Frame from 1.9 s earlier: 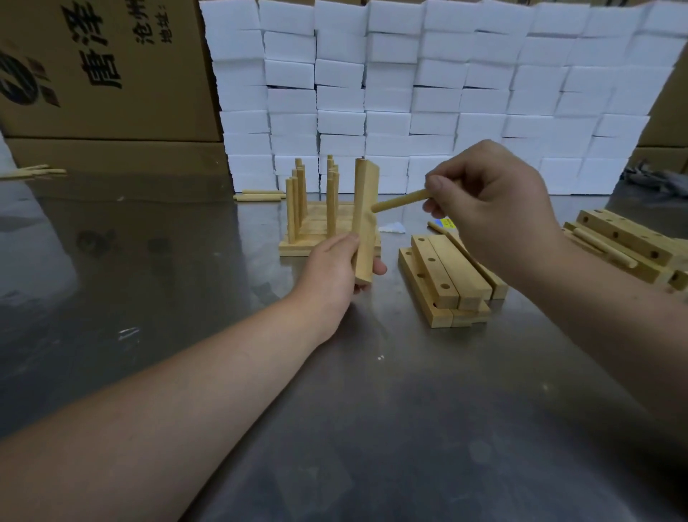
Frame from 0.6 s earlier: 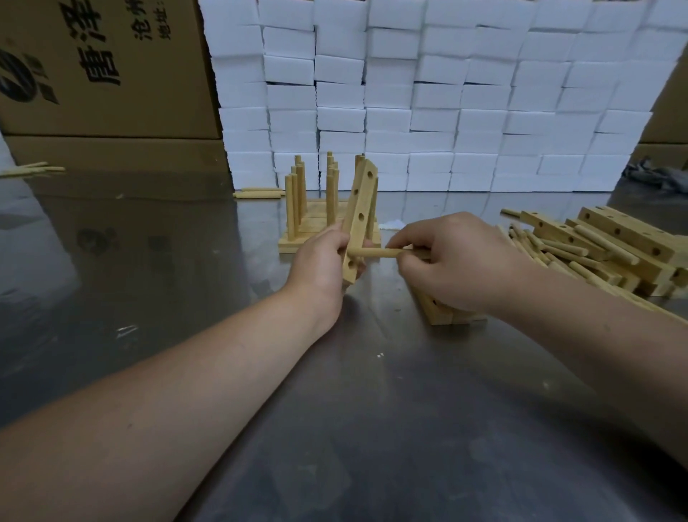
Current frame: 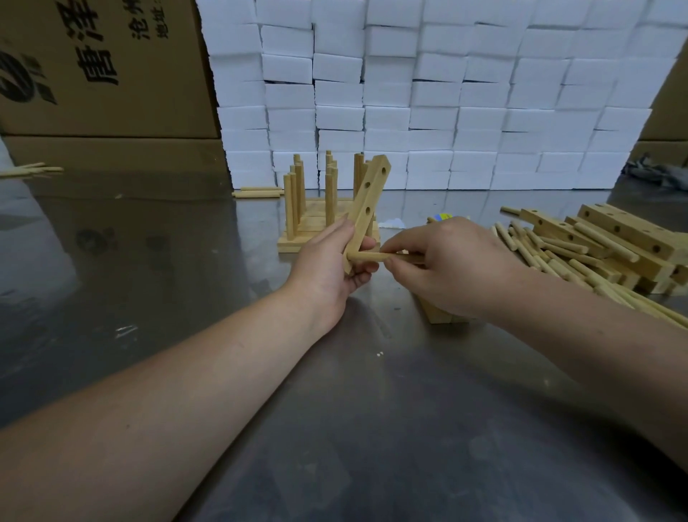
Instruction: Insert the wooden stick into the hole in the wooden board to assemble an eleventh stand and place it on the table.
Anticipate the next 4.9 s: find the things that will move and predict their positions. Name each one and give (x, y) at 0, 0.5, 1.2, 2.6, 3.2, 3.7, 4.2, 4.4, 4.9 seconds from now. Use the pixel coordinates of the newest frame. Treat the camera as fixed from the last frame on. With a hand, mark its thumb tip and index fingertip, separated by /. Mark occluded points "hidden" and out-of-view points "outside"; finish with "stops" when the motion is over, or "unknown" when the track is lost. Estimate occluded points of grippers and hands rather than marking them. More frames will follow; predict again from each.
wooden board with holes: (363, 213) (369, 214) (374, 209) (373, 214) (366, 213) (369, 211) (359, 211) (363, 210) (370, 232)
wooden stick: (387, 257) (385, 262) (377, 263) (404, 270) (398, 261) (401, 260) (394, 254) (395, 256) (404, 285)
wooden stick: hidden hidden hidden (534, 275) (408, 192) (412, 191) (402, 197) (395, 209) (403, 232)
left hand: (349, 219)/(362, 217) (355, 222)/(376, 236) (360, 224)/(383, 235) (372, 227)/(385, 240) (366, 224)/(381, 235) (365, 223)/(381, 220) (358, 221)/(373, 216) (359, 220)/(376, 214) (363, 227)/(384, 223)
right hand: (380, 248)/(363, 244) (376, 255)/(371, 257) (376, 258)/(366, 271) (514, 225)/(516, 234) (443, 146)/(432, 159) (450, 149)/(430, 159) (434, 171)/(421, 182) (416, 196)/(402, 201) (410, 226)/(394, 220)

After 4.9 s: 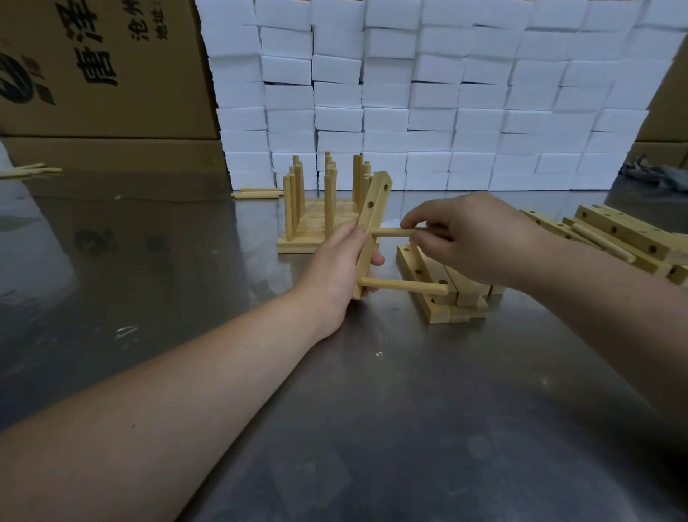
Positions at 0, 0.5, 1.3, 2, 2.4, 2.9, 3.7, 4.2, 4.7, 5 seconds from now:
wooden board with holes: (369, 232) (370, 229) (362, 231) (368, 233) (371, 234) (373, 236) (377, 238) (380, 239) (385, 241) (385, 243)
wooden stick: (403, 285) (404, 292) (398, 280) (397, 288) (399, 291) (401, 294) (405, 298) (405, 301) (407, 308) (408, 309)
wooden stick: (402, 232) (396, 235) (404, 227) (413, 235) (416, 238) (420, 241) (424, 247) (426, 248) (430, 253) (430, 255)
wooden stick: hidden hidden hidden hidden hidden hidden (433, 192) (423, 202) (426, 203) (438, 207)
left hand: (362, 228)/(383, 224) (361, 222)/(382, 216) (350, 222)/(371, 222) (355, 227)/(378, 225) (358, 227)/(376, 224) (361, 228)/(377, 225) (369, 231)/(377, 210) (375, 228)/(392, 212) (380, 233)/(391, 215) (380, 231)/(391, 215)
right hand: (408, 227)/(393, 221) (397, 227)/(392, 225) (425, 178)/(424, 214) (493, 251)/(497, 249) (485, 252)/(496, 254) (490, 251)/(486, 252) (448, 180)/(435, 184) (434, 192)/(429, 199) (433, 192)/(428, 198) (423, 204)/(427, 193)

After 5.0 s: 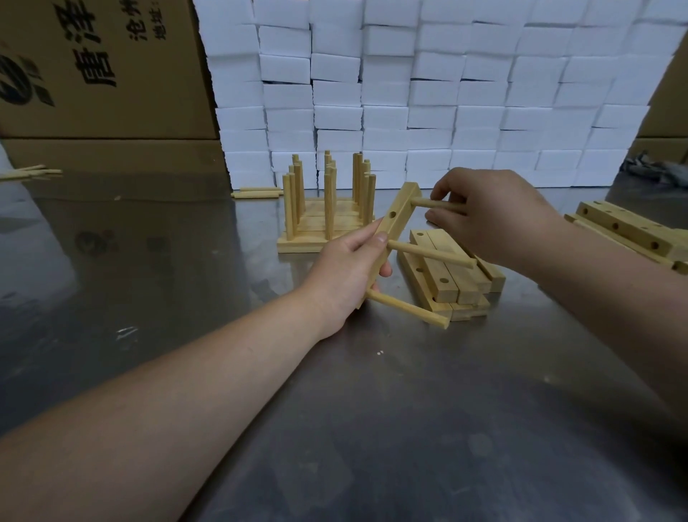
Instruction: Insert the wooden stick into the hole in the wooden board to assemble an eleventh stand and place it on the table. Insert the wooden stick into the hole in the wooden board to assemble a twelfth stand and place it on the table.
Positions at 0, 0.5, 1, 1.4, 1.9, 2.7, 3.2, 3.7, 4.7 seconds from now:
wooden board with holes: (386, 241) (386, 241) (391, 239) (389, 241) (372, 251) (388, 222) (375, 237) (335, 255) (295, 253)
wooden stick: (409, 308) (406, 311) (410, 314) (410, 316) (346, 276) (332, 174) (322, 194) (289, 212) (287, 211)
wooden stick: (431, 253) (432, 256) (435, 257) (436, 259) (390, 224) (387, 172) (373, 188) (332, 210) (330, 209)
wooden stick: (439, 205) (431, 204) (427, 200) (426, 201) (429, 175) (445, 171) (428, 183) (376, 213) (373, 208)
left hand: (380, 229)/(391, 214) (381, 230)/(390, 213) (384, 231)/(392, 207) (386, 231)/(399, 206) (368, 233)/(387, 238) (309, 216)/(335, 216) (332, 235)/(319, 221) (295, 248)/(284, 241) (350, 268)/(347, 242)
right hand: (423, 202)/(427, 191) (426, 194)/(427, 197) (429, 190)/(431, 206) (430, 187)/(432, 209) (463, 178)/(440, 165) (418, 225)/(418, 218) (413, 230)/(412, 222) (420, 223)/(412, 220) (496, 250)/(499, 247)

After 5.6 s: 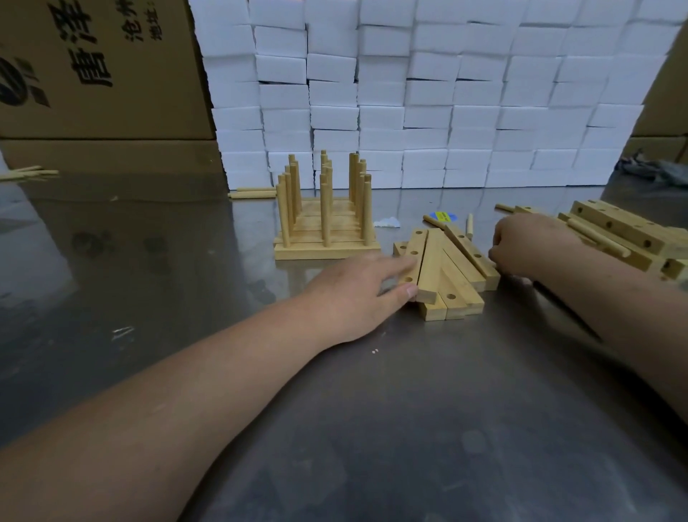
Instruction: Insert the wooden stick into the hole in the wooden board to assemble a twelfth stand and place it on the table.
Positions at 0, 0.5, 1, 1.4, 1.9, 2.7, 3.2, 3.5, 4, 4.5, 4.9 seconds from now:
wooden board with holes: (412, 262) (400, 254) (401, 246) (384, 250) (370, 247) (386, 216) (360, 213) (365, 208) (361, 200) (362, 185) (346, 193)
wooden stick: hidden (420, 182) (393, 235) (383, 249) (380, 249) (392, 245) (378, 257) (374, 255) (372, 258) (375, 249) (391, 239)
left hand: (415, 284)/(418, 251) (392, 267)/(383, 231) (373, 267)/(387, 255) (361, 268)/(379, 255) (353, 237)/(368, 233) (352, 238)/(368, 231) (351, 234)/(377, 249) (356, 227)/(373, 250) (356, 222)/(367, 244) (351, 215)/(365, 232) (343, 216)/(360, 231)
right hand: (499, 248)/(502, 252) (448, 174)/(425, 170) (409, 200)/(398, 208) (396, 235)/(387, 233) (391, 234)/(379, 234) (383, 241)/(376, 237) (382, 252)/(357, 238) (380, 254)/(373, 248) (376, 250)/(367, 243) (380, 235)/(381, 255) (395, 189)/(389, 232)

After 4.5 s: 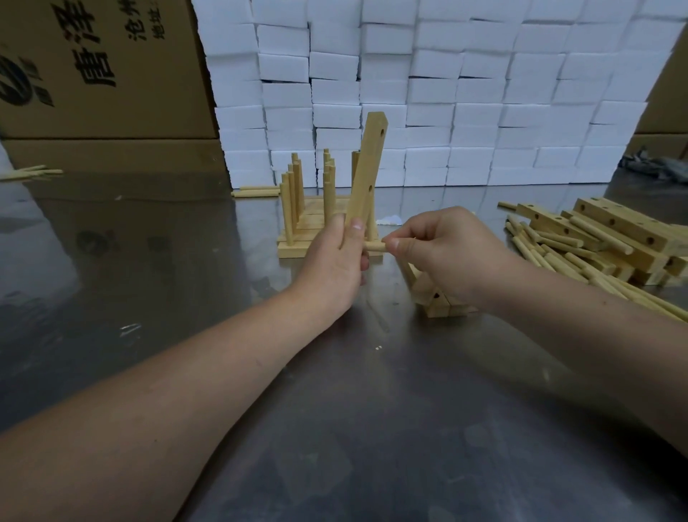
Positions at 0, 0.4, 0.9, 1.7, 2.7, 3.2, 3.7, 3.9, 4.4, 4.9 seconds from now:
wooden board with holes: (365, 183) (349, 191) (350, 198) (359, 202) (377, 212) (362, 220) (359, 222) (359, 221) (363, 225) (368, 225)
wooden stick: (378, 246) (394, 237) (400, 240) (402, 252) (394, 281) (397, 271) (394, 272) (394, 272) (396, 279) (399, 283)
wooden stick: hidden hidden hidden (528, 279) (392, 209) (393, 221) (390, 227) (388, 227) (392, 227) (398, 231)
left hand: (355, 213)/(369, 230) (347, 214)/(363, 229) (347, 217)/(361, 237) (355, 219)/(366, 239) (353, 223)/(369, 204) (350, 227)/(370, 218) (348, 221)/(372, 213) (348, 221)/(372, 208) (352, 225)/(375, 204) (355, 221)/(371, 204)
right hand: (383, 232)/(384, 252) (398, 188)/(392, 229) (495, 238)/(465, 229) (504, 256)/(512, 253) (406, 204)/(405, 219) (406, 212)/(401, 223) (402, 219)/(403, 230) (401, 220)/(404, 230) (400, 215)/(394, 221) (392, 225)/(381, 211)

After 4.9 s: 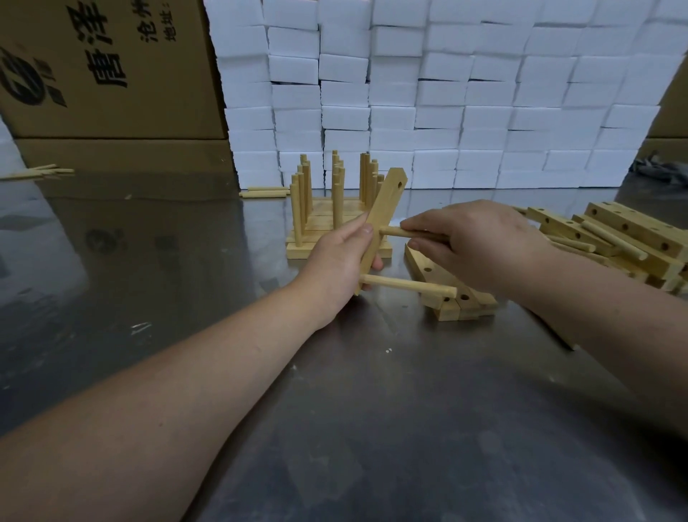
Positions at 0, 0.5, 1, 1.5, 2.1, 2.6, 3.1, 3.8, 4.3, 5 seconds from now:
wooden board with holes: (378, 227) (381, 222) (374, 228) (369, 231) (371, 234) (371, 234) (372, 233) (370, 253) (370, 258) (372, 260)
wooden stick: (409, 285) (413, 289) (408, 283) (402, 280) (401, 284) (400, 285) (401, 285) (413, 309) (413, 312) (415, 318)
wooden stick: (409, 234) (399, 230) (408, 234) (414, 235) (416, 241) (417, 242) (416, 241) (423, 259) (424, 261) (430, 267)
wooden stick: hidden hidden hidden hidden (540, 268) (512, 233) (482, 196) (416, 211) (425, 216) (416, 219)
left hand: (366, 223)/(381, 206) (370, 219)/(382, 196) (365, 222)/(382, 208) (361, 223)/(382, 219) (365, 226)/(385, 221) (366, 226)/(385, 220) (365, 225)/(378, 202) (375, 232)/(385, 204) (375, 233)/(384, 205) (383, 234)/(390, 206)
right hand: (404, 227)/(391, 213) (407, 226)/(394, 227) (411, 206)/(413, 247) (516, 254)/(531, 254) (508, 212)/(505, 216) (510, 225)/(505, 235) (488, 201)/(487, 210) (429, 204)/(423, 213) (424, 216)/(416, 206) (427, 213)/(421, 216)

